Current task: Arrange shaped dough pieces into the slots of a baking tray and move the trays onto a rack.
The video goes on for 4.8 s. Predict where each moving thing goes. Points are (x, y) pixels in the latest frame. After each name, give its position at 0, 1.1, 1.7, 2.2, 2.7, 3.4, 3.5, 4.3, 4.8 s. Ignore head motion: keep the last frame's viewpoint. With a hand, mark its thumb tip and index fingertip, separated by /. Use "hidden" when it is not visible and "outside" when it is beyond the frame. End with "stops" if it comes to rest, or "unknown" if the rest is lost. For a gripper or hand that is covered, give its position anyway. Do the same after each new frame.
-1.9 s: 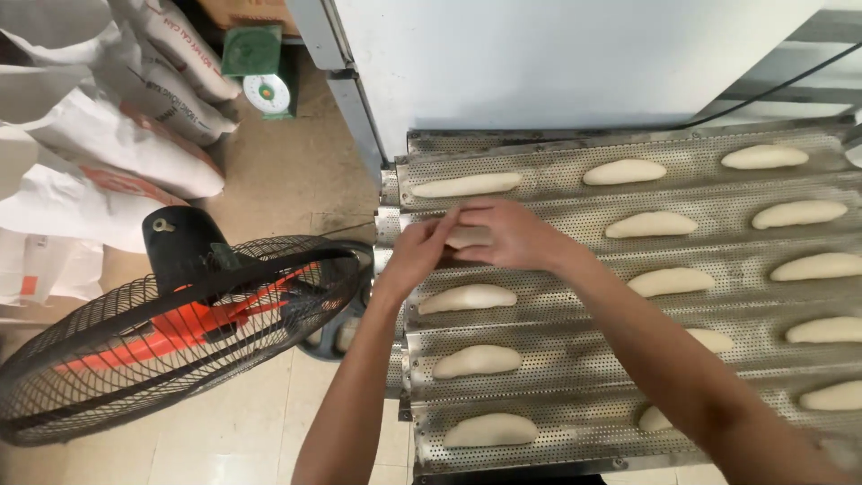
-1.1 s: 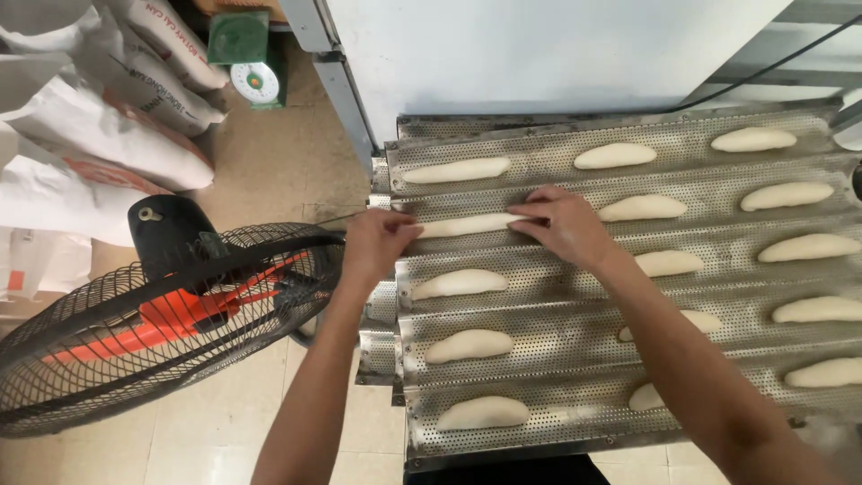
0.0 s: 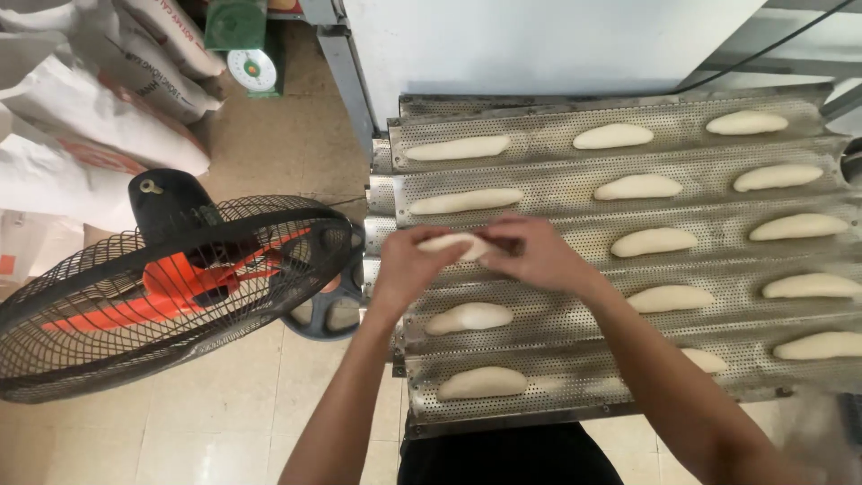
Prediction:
shaped dough piece: (482, 383) (482, 383) (482, 383) (482, 383) (482, 383) (460, 396) (479, 398) (491, 390) (499, 384)
left hand: (474, 248)/(455, 236) (420, 267)/(407, 257) (476, 323)/(467, 303) (446, 325)/(443, 305) (438, 321)/(435, 316) (461, 384)/(462, 374) (473, 377)/(485, 383) (454, 408)/(447, 376) (442, 393)/(436, 379)
right hand: (478, 263)/(476, 244) (475, 311)/(465, 297) (482, 337)/(478, 308) (523, 324)/(517, 305) (537, 317)/(532, 305) (461, 415)/(451, 392) (473, 425)/(463, 393) (546, 399)/(543, 370) (562, 385)/(560, 365)

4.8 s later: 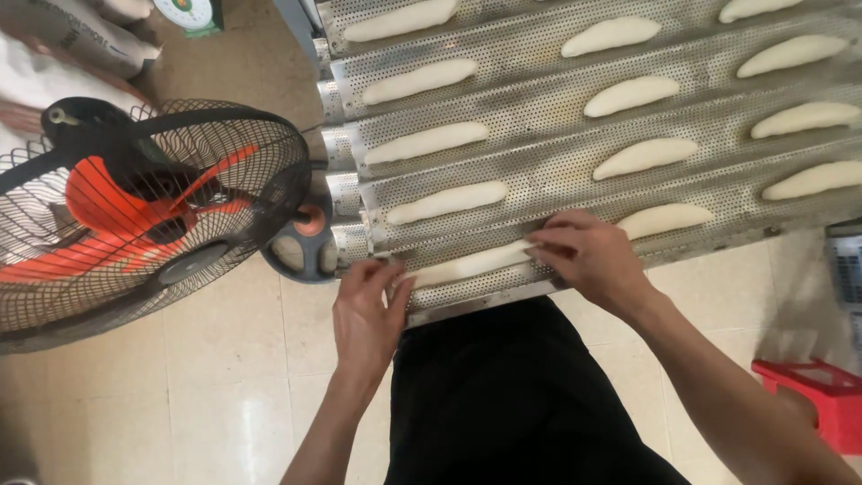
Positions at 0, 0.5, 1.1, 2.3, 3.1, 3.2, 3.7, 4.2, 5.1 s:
shaped dough piece: (630, 94) (630, 94) (630, 94) (630, 94) (630, 94) (630, 94) (630, 94) (630, 94) (656, 57)
left hand: (412, 282)/(404, 269) (432, 260)/(406, 236) outside outside (652, 5)/(622, 8) outside (582, 27)/(563, 28) (564, 39)/(558, 30) (702, 30)/(646, 21)
right hand: (535, 257)/(531, 237) (571, 228)/(556, 213) outside outside (652, 29)/(642, 6) (661, 22)/outside (681, 4)/outside (671, 25)/(659, 13) (717, 34)/(681, 27)

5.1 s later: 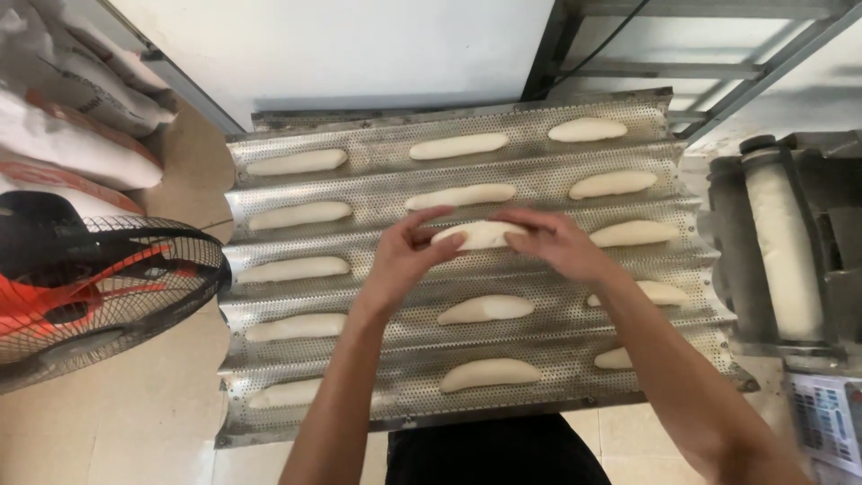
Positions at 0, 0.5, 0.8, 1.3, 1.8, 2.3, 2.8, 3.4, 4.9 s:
shaped dough piece: (478, 234) (466, 252) stops
shaped dough piece: (486, 309) (486, 309) (486, 309) (454, 313) (481, 306) (477, 315) (473, 319) (476, 312) (476, 312)
left hand: (467, 240)/(454, 212) (418, 256)/(408, 247) (425, 260)/(423, 252) (443, 296)/(442, 286) (490, 323)/(478, 303) (441, 330)/(437, 320) (432, 331)/(406, 312) (483, 397)/(473, 380) (572, 184)/(560, 180)
right hand: (500, 236)/(489, 218) (515, 251)/(515, 238) (523, 250)/(518, 241) (457, 332)/(457, 315) (500, 329)/(497, 298) (524, 318)/(516, 303) (516, 336)/(509, 315) (503, 408)/(496, 375) (587, 145)/(582, 123)

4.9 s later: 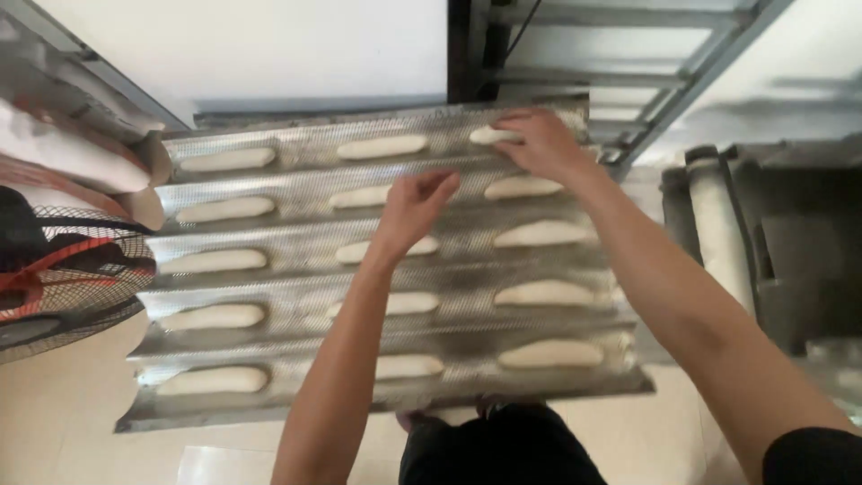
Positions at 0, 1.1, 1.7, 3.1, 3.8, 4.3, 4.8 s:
shaped dough piece: (504, 135) (531, 124) (522, 132) stops
shaped dough piece: (541, 234) (541, 234) (541, 234) (541, 234) (511, 235) (546, 231) (547, 229)
left hand: (460, 176)/(460, 175) (506, 121)/(498, 113) (486, 136)/(484, 131) (497, 175)/(492, 170) (515, 208)/(509, 209) (563, 225)/(547, 220) (520, 222)/(510, 216)
right hand: (494, 143)/(490, 123) (563, 117)/(565, 104) (567, 124)/(560, 113) (584, 176)/(578, 163) (516, 246)/(510, 241) (562, 241)/(558, 221) (589, 229)/(587, 216)

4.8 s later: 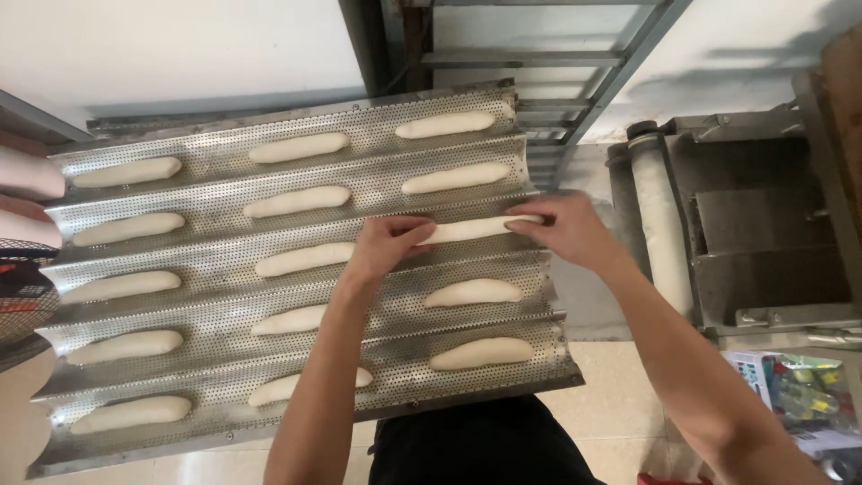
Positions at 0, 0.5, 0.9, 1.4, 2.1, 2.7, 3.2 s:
shaped dough piece: (473, 292) (473, 292) (448, 297) (482, 284) (486, 293) (482, 312) (482, 312)
left hand: (437, 228)/(431, 219) (422, 239)/(400, 235) (446, 279)/(449, 282) (485, 294)/(469, 276) (441, 300)/(437, 294) (471, 362)/(471, 360) (487, 375)/(478, 349)
right hand: (511, 228)/(510, 214) (510, 238)/(504, 215) (442, 320)/(442, 304) (506, 299)/(496, 266) (533, 292)/(526, 276) (463, 393)/(460, 377) (522, 378)/(509, 339)

